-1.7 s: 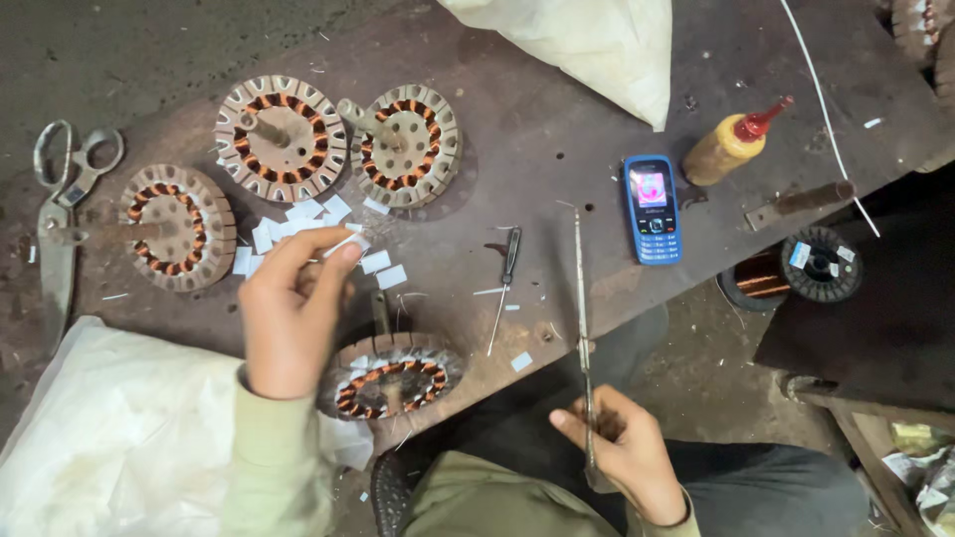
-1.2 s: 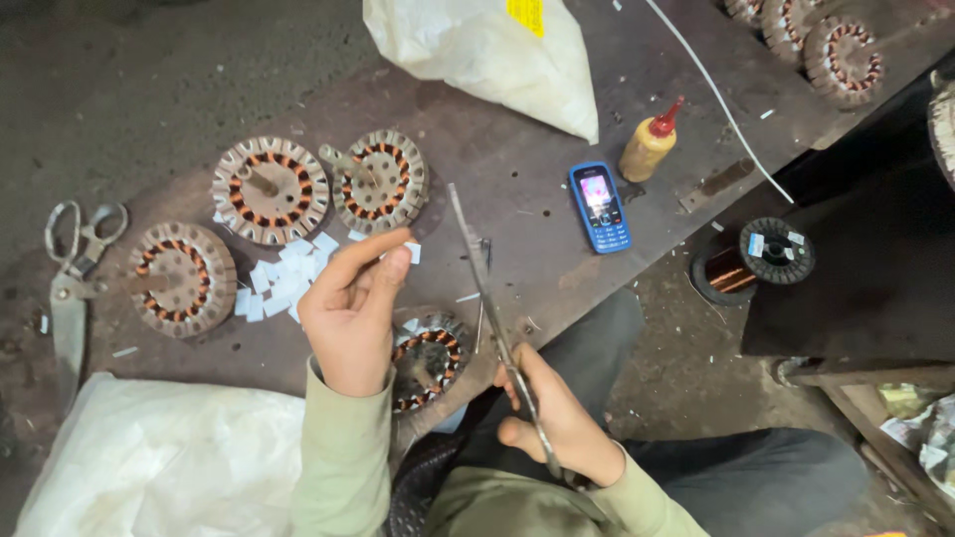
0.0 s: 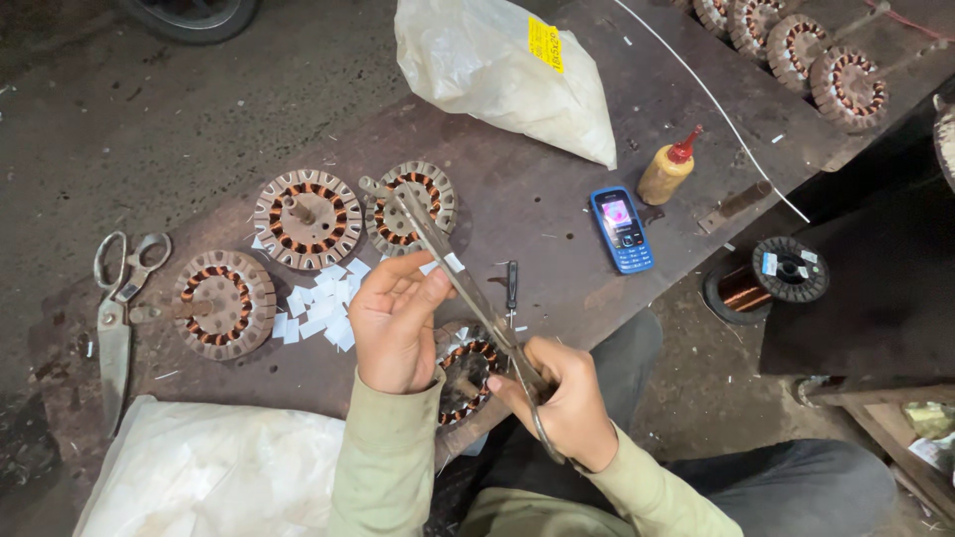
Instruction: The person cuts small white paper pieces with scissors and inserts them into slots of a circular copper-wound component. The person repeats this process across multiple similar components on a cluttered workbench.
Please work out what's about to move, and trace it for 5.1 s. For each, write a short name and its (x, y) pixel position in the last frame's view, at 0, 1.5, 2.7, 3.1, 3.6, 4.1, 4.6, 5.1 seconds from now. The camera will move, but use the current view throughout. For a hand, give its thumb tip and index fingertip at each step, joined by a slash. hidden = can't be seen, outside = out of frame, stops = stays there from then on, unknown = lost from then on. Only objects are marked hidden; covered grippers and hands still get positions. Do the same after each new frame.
large metal scissors with shiny blades: (501, 337) (535, 269) stops
copper-wound stator with dark center: (467, 376) (467, 376) (445, 374) (454, 369) (452, 373) stops
small white paper piece: (442, 265) (508, 261) (435, 356) (444, 349) (446, 343) (445, 345) (446, 343) (439, 347)
left hand: (440, 280)/(432, 254) (488, 275)/(489, 266) (406, 390)/(389, 355) (418, 382)/(409, 351) (416, 389)/(403, 356) (439, 356)/(420, 340) (428, 358)/(423, 339) (361, 307)/(349, 298)
right hand: (493, 379)/(540, 389) (526, 266)/(519, 239) (442, 365)/(449, 353) (452, 334)/(461, 328) (452, 352)/(452, 307) (456, 347)/(442, 328) (464, 344)/(448, 320) (554, 349)/(564, 317)

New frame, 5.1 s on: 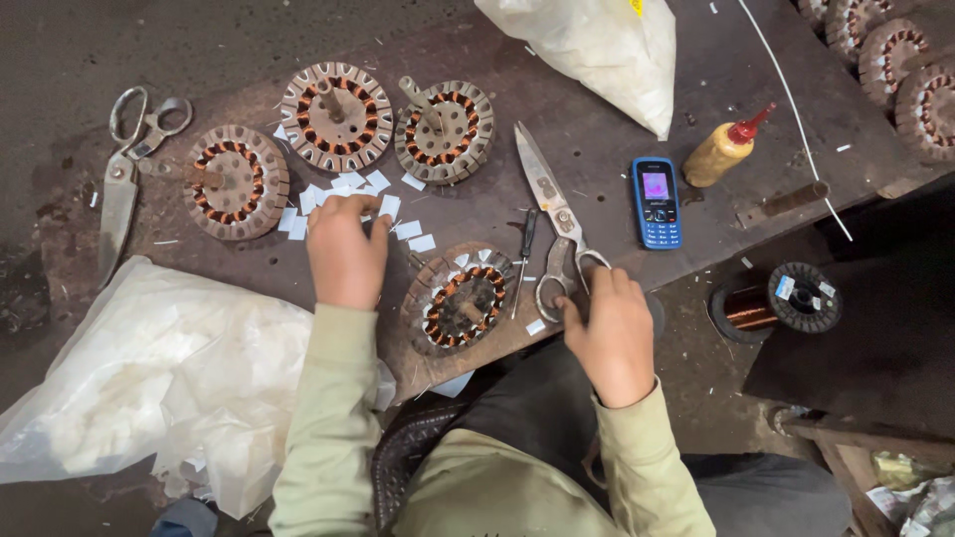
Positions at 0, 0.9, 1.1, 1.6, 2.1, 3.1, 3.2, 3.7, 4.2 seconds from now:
large metal scissors with shiny blades: (564, 222) (569, 340) (536, 331) (536, 332) (546, 331) (560, 234) stops
small white paper piece: (389, 207) (461, 233) (487, 250) (478, 258) (487, 278) (507, 345) (495, 338) (449, 342) (432, 282)
left hand: (385, 221)/(376, 209) (470, 250)/(463, 216) (489, 264)/(482, 234) (482, 277)/(476, 247) (495, 295)/(491, 271) (492, 348)/(494, 336) (484, 348)/(486, 344) (440, 335)/(432, 332) (422, 292)/(423, 271)
right hand: (568, 305)/(587, 274) (542, 399)/(557, 365) (515, 410)/(541, 357) (515, 376)/(557, 386) (525, 362)/(562, 382) (512, 345)/(509, 329) (505, 347)/(498, 332) (454, 350)/(457, 330) (441, 288)/(443, 270)

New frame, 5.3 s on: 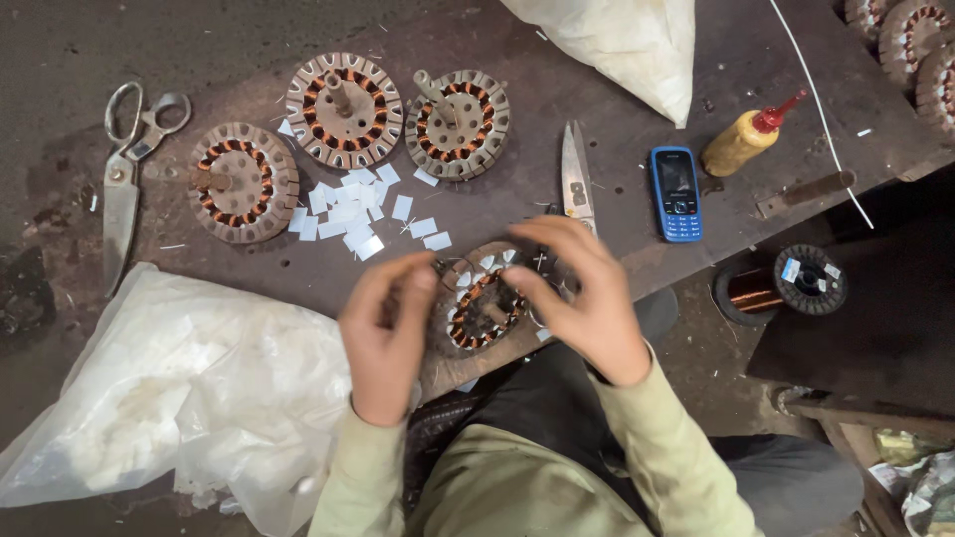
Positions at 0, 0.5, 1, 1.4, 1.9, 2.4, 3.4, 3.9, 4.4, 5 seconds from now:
large metal scissors with shiny blades: (577, 201) (577, 201) (577, 201) (588, 239) (582, 327) (596, 380) (560, 366) (593, 299) (596, 224) (596, 224)
copper-wound stator with dark center: (483, 301) (483, 303) (480, 312) (509, 277) stops
small white paper piece: (422, 228) (422, 228) (422, 228) (410, 249) (443, 397) (504, 337) (538, 327) (540, 331) (509, 291) (558, 316)
left hand: (436, 274)/(429, 251) (455, 285)/(443, 261) (431, 268)/(444, 261) (398, 295)/(419, 250) (447, 415)/(435, 406) (519, 348)/(515, 322) (511, 339)/(522, 320) (535, 342)/(530, 322) (484, 298)/(477, 285) (548, 325)/(543, 323)
right hand: (511, 277)/(519, 234) (480, 273)/(476, 241) (476, 278)/(480, 244) (569, 316)/(590, 293) (569, 385)/(586, 363) (566, 442)/(568, 421) (551, 410)/(583, 393) (574, 341)/(603, 357) (579, 318)/(573, 306) (574, 323)/(565, 301)

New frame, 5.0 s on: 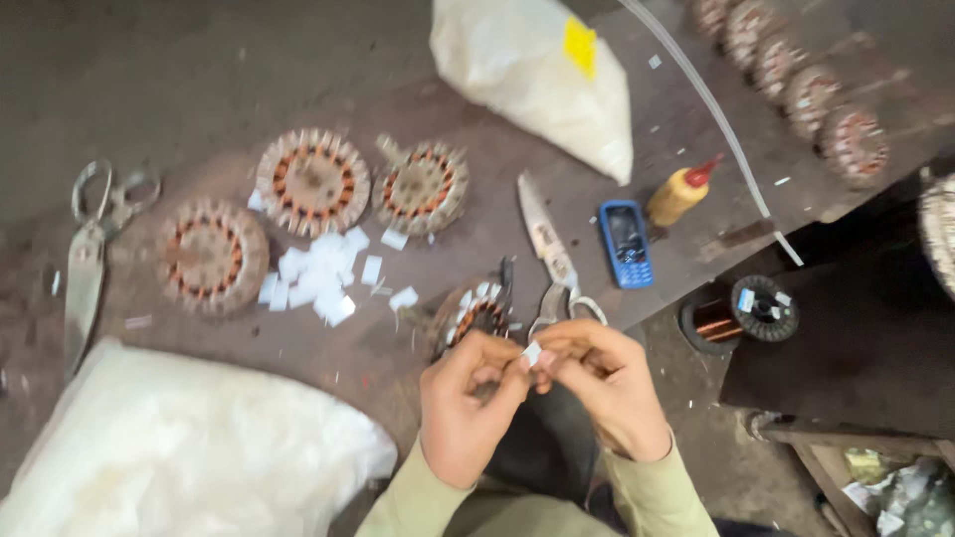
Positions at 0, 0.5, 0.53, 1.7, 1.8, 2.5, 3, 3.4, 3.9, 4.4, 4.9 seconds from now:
copper-wound stator with dark center: (473, 316) (473, 316) (473, 316) (457, 320) (460, 323) (457, 327) (455, 324) (455, 326) (455, 333) (505, 367) (513, 384)
small white paper piece: (533, 354) (497, 403) (496, 404) (437, 314) (452, 311) (454, 312) (454, 307) (454, 310) (450, 316) (499, 359) (514, 380)
left hand: (523, 364)/(518, 362) (497, 405)/(477, 409) (493, 405)/(473, 408) (436, 334)/(434, 320) (436, 333)/(435, 317) (459, 328)/(432, 313) (457, 329)/(432, 320) (456, 327)/(432, 313) (455, 332)/(432, 322) (499, 388)/(480, 365) (513, 411)/(494, 386)
right hand: (548, 360)/(538, 339) (507, 404)/(498, 388) (507, 403)/(497, 388) (457, 331)/(445, 305) (467, 330)/(458, 288) (471, 322)/(451, 296) (468, 319)/(451, 293) (470, 323)/(453, 293) (466, 322)/(451, 297) (521, 375)/(520, 349) (532, 399)/(532, 370)

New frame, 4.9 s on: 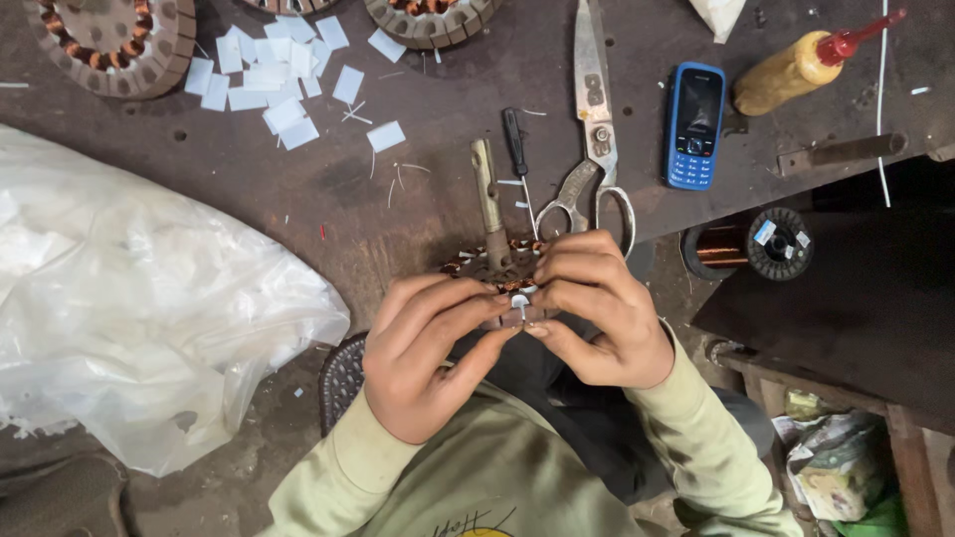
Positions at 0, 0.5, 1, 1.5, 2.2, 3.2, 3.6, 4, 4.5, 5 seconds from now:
copper-wound stator with dark center: (512, 301) (518, 305) (505, 310) (509, 294) (503, 289) (491, 302) (516, 313) (516, 314) (515, 309) (466, 249)
small white paper piece: (519, 301) (527, 308) (526, 296) (525, 284) (522, 281) (504, 297) (526, 318) (526, 316) hidden hidden
left hand: (505, 334)/(491, 302) (505, 343)/(516, 294) (513, 346)/(531, 296) (504, 324)/(510, 278) (507, 316)/(510, 268) (504, 330)/(486, 291) (513, 347)/(508, 310) (516, 340)/(511, 303) (517, 330)/(508, 296) (350, 170)/(349, 151)
right hand: (531, 324)/(544, 293) (535, 323)/(550, 294) (535, 327)/(551, 299) (529, 313)/(543, 281) (530, 307)/(550, 273) (519, 326)/(521, 271) (499, 365)/(534, 291) (498, 362)/(533, 290) (497, 354)/(527, 274) (455, 222)/(476, 152)

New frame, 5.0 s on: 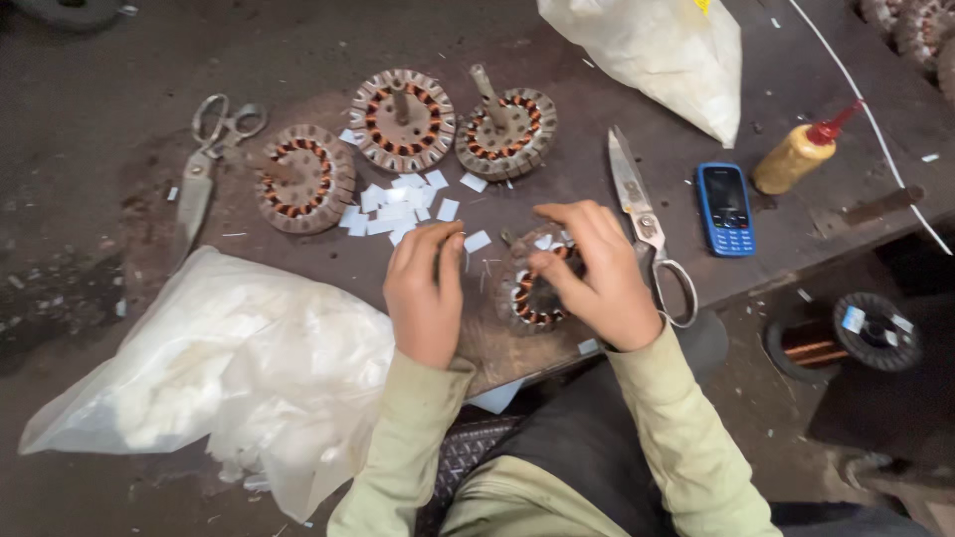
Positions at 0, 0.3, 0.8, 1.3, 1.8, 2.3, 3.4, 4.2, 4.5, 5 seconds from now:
large metal scissors with shiny blades: (648, 227) (648, 227) (673, 258) (654, 380) (597, 406) (605, 406) (615, 415) (612, 411) (614, 405) (657, 247)
copper-wound stator with dark center: (543, 283) (570, 278) stops
small white paper piece: (476, 242) (489, 251) (517, 370) (517, 293) (598, 360) (597, 361) (612, 379) (606, 389) (604, 384) (560, 343)
left hand: (454, 244)/(453, 232) (485, 291)/(480, 262) (536, 382)/(521, 372) (533, 311)/(528, 283) (607, 374)/(605, 352) (613, 377)/(613, 353) (622, 394)/(620, 376) (612, 401)/(611, 385) (617, 400)/(614, 383) (558, 361)/(554, 342)
right hand: (533, 259)/(540, 211) (622, 270)/(643, 247) (647, 332)/(688, 310) (613, 414)/(616, 410) (567, 455)/(581, 433) (581, 442)/(604, 454) (592, 446)/(620, 454) (595, 458)/(622, 449) (599, 448)/(619, 452) (644, 313)/(678, 287)

